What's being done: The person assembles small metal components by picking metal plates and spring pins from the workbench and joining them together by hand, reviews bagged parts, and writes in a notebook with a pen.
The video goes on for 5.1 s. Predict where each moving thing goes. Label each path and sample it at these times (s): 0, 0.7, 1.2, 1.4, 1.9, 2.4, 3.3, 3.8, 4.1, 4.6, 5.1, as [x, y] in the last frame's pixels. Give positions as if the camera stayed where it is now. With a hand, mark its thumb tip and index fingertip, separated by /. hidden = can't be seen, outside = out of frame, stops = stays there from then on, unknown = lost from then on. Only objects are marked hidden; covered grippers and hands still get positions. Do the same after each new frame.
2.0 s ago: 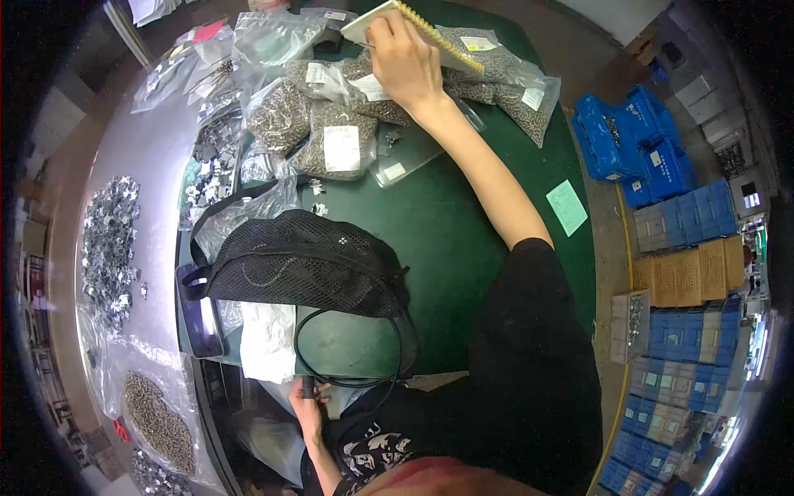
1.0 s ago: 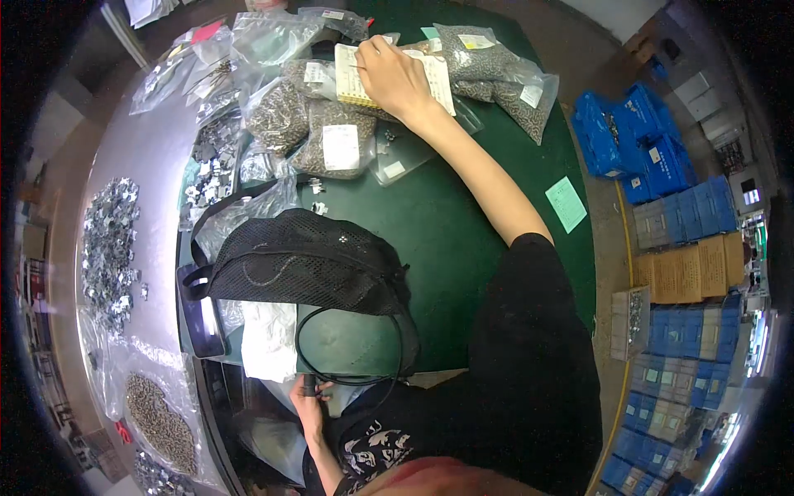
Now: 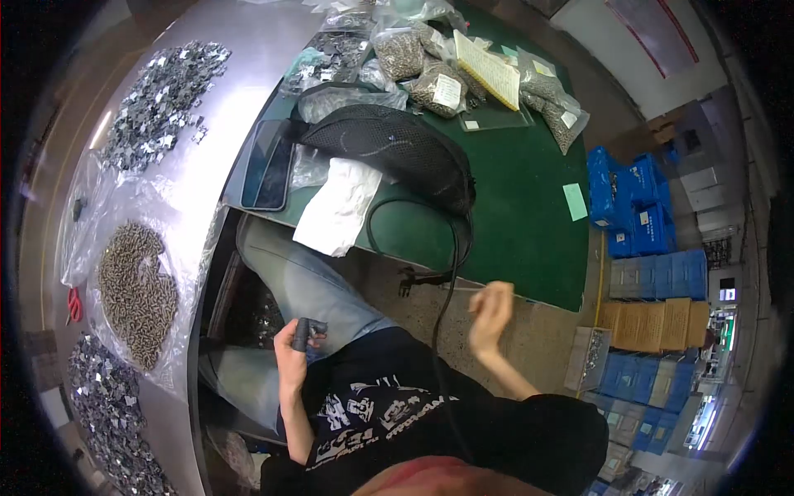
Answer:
thin metal rod tool: [468, 289] hidden hidden hidden [226, 407] [229, 425] hidden hidden hidden hidden hidden
small metal plate: hidden [246, 397] [216, 437] [215, 437] [221, 429] [228, 434] hidden hidden hidden hidden hidden
left hand: [306, 327]/[315, 328] [240, 399]/[248, 394] [218, 434]/[221, 438] [217, 436]/[221, 437] [221, 430]/[228, 429] [227, 437]/[239, 438] [253, 405]/[250, 413] [243, 411]/[241, 405] [246, 420]/[240, 415] [196, 461]/[185, 459] [181, 458]/[169, 456]
right hand: [496, 289]/[485, 291] [225, 363]/[215, 364] [217, 418]/[203, 421] [221, 420]/[207, 422] [227, 424]/[213, 417] [232, 418]/[212, 405] [225, 382]/[209, 377] [235, 392]/[219, 391] [234, 406]/[217, 409] [230, 400]/[214, 398] [229, 384]/[214, 384]

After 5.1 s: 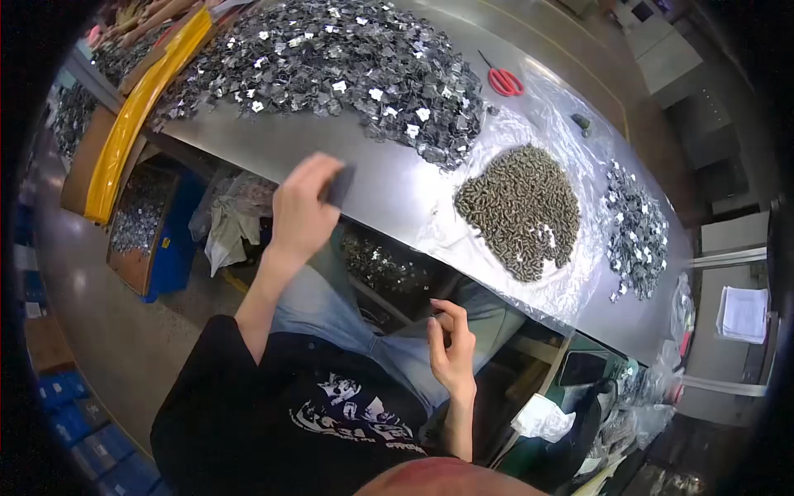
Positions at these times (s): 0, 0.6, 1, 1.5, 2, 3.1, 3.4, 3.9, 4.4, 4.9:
thin metal rod tool: hidden hidden hidden hidden hidden hidden hidden [428, 340] [418, 338] [408, 336]
small metal plate: hidden hidden hidden hidden hidden [423, 293] [423, 312] [415, 324] [402, 374] [389, 337]
small coil spring: hidden hidden hidden hidden [490, 267] [435, 300] [433, 321] hidden hidden hidden
left hand: [335, 193]/[342, 171] [343, 156]/[359, 139] [354, 170]/[364, 146] [358, 176]/[369, 152] [410, 258]/[408, 245] [425, 310]/[426, 303] [426, 328]/[416, 318] [416, 342]/[398, 335] [408, 368]/[406, 369] [387, 336]/[372, 343]
right hand: [434, 320]/[437, 302] [436, 319]/[439, 302] [544, 252]/[566, 236] [537, 240]/[544, 238] [489, 269]/[494, 259] [438, 304]/[452, 292] [438, 324]/[448, 317] [432, 339]/[455, 320] [430, 353]/[435, 354] [427, 336]/[441, 310]

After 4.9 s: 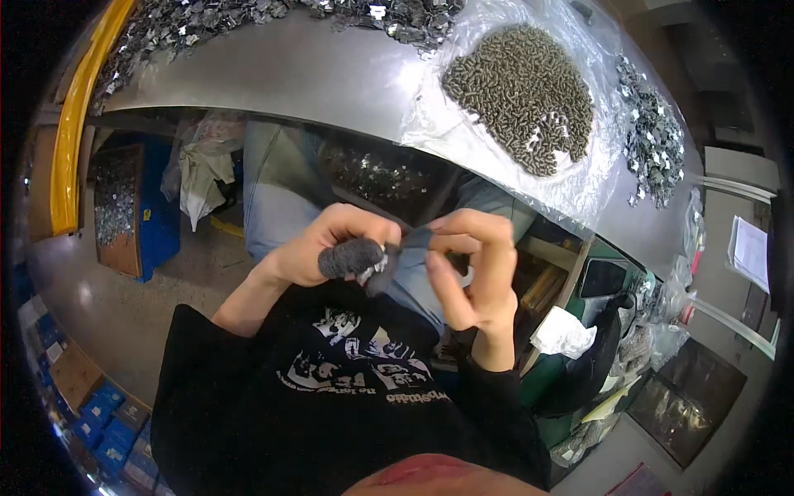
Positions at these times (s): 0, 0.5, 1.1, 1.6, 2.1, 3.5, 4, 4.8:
small metal plate: [376, 264] [371, 260] [374, 262] [384, 278] [393, 291] hidden hidden hidden
small metal plate: hidden hidden hidden hidden hidden [343, 44] [418, 147] [402, 235]
small coil spring: hidden hidden hidden hidden hidden [538, 113] [450, 157] [412, 258]
left hand: [371, 266]/[357, 273] [374, 261]/[350, 263] [381, 269]/[354, 260] [388, 265]/[359, 261] [396, 278]/[414, 283] [333, 82]/[347, 56] [411, 151]/[416, 159] [405, 263]/[392, 253]
right hand: [427, 254]/[441, 219] [404, 244]/[409, 213] [409, 238]/[411, 205] [412, 241]/[408, 207] [416, 238]/[410, 232] [541, 117]/[549, 114] [464, 167]/[464, 148] [410, 264]/[428, 254]

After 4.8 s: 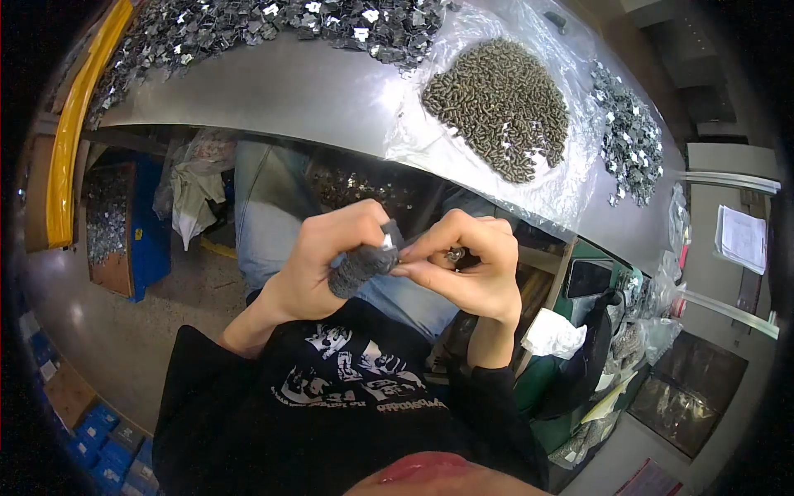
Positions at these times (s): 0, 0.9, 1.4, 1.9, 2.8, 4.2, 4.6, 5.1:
small metal plate: [388, 239] [382, 324] hidden hidden hidden hidden hidden hidden
small metal plate: hidden hidden hidden hidden [287, 66] [375, 195] [379, 199] [391, 208]
small coil spring: hidden hidden hidden hidden hidden [420, 192] [420, 205] [408, 219]
left hand: [392, 265]/[380, 257] [389, 311]/[407, 312] [279, 85]/[282, 59] [284, 82]/[297, 48] [272, 97]/[279, 72] [376, 203]/[374, 206] [378, 211]/[376, 212] [395, 225]/[391, 218]
right hand: [397, 267]/[413, 256] [403, 285]/[406, 270] [448, 220]/[455, 198] [497, 171]/[503, 157] [508, 126]/[517, 120] [435, 202]/[434, 189] [437, 211]/[433, 198] [426, 221]/[425, 205]

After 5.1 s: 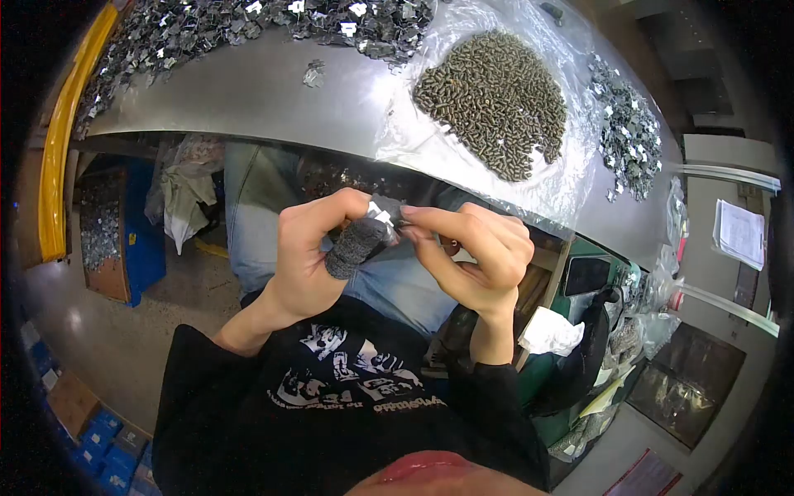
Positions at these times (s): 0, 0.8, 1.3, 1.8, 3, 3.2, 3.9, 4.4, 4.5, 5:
small metal plate: [381, 217] [383, 251] [372, 351] hidden hidden hidden hidden hidden hidden hidden
small metal plate: hidden hidden hidden hidden [393, 197] [395, 214] [387, 239] [390, 235] [391, 240] [385, 240]
left hand: [386, 235]/[381, 227] [390, 271]/[367, 265] [391, 327]/[381, 315] [306, 89]/[291, 71] [396, 215]/[385, 207] [399, 237]/[387, 227] [388, 259]/[370, 249] [388, 256]/[373, 251] [390, 262]/[375, 259] [391, 262]/[369, 255]
right hand: [419, 229]/[417, 214] [409, 265]/[439, 235] [415, 287]/[410, 264] [534, 150]/[539, 146] [421, 218]/[421, 206] [424, 234]/[426, 222] [405, 254]/[426, 215] [399, 251]/[421, 215] [402, 254]/[424, 218] [407, 250]/[421, 218]

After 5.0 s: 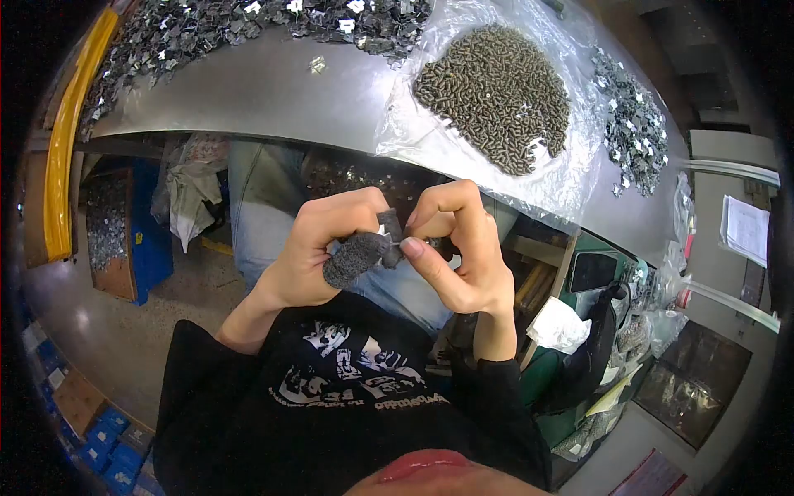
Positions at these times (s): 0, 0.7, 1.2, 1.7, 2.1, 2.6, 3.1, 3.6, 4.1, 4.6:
thin metal rod tool: [395, 244] hidden hidden hidden hidden [447, 244] [419, 249] [392, 254] [424, 297] hidden
small metal plate: [318, 64] [318, 64] [308, 54] [365, 130] [394, 156] [382, 207] [385, 230] [379, 240] hidden hidden
small coil spring: hidden hidden hidden [507, 116] [443, 162] [398, 217] [397, 244] hidden hidden hidden
left hand: [388, 256]/[368, 249] [361, 177]/[332, 176] [283, 72]/[297, 39] [365, 165]/[369, 160] [401, 188]/[393, 168] [390, 228]/[385, 220] [392, 253]/[375, 241] [383, 261]/[364, 255] [397, 315]/[391, 307] [268, 45]/[280, 12]
right hand: [405, 243]/[419, 211] [482, 180]/[491, 155] [517, 125]/[524, 116] [514, 118]/[517, 112] [451, 173]/[457, 160] [403, 225]/[410, 209] [407, 247]/[415, 234] [408, 256]/[423, 223] [414, 279]/[403, 259] [478, 195]/[481, 176]

